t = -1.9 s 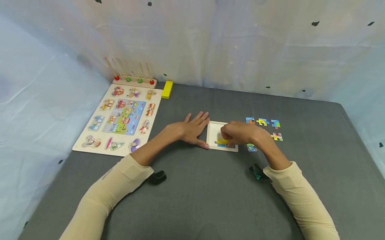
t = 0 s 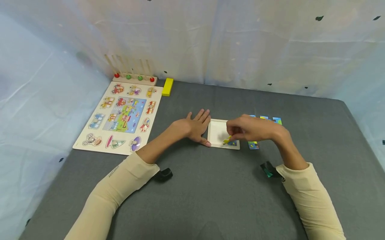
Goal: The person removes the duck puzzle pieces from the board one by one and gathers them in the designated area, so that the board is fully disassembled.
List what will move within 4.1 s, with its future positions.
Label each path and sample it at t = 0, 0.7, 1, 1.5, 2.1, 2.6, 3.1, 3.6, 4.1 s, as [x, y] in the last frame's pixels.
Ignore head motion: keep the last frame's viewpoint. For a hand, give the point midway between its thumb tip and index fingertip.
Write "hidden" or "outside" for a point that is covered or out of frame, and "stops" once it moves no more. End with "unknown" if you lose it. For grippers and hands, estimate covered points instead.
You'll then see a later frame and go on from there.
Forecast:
yellow and blue jigsaw edge piece: [227, 141] [267, 146] stops
blue and yellow jigsaw corner piece: [233, 143] [233, 143] [233, 143] [233, 143] [231, 140] [232, 140] [234, 140] [234, 141] [242, 134]
right hand: [230, 139] [269, 145] [267, 147] [255, 137] [230, 142] [232, 142] [240, 134] [235, 141] [246, 136]

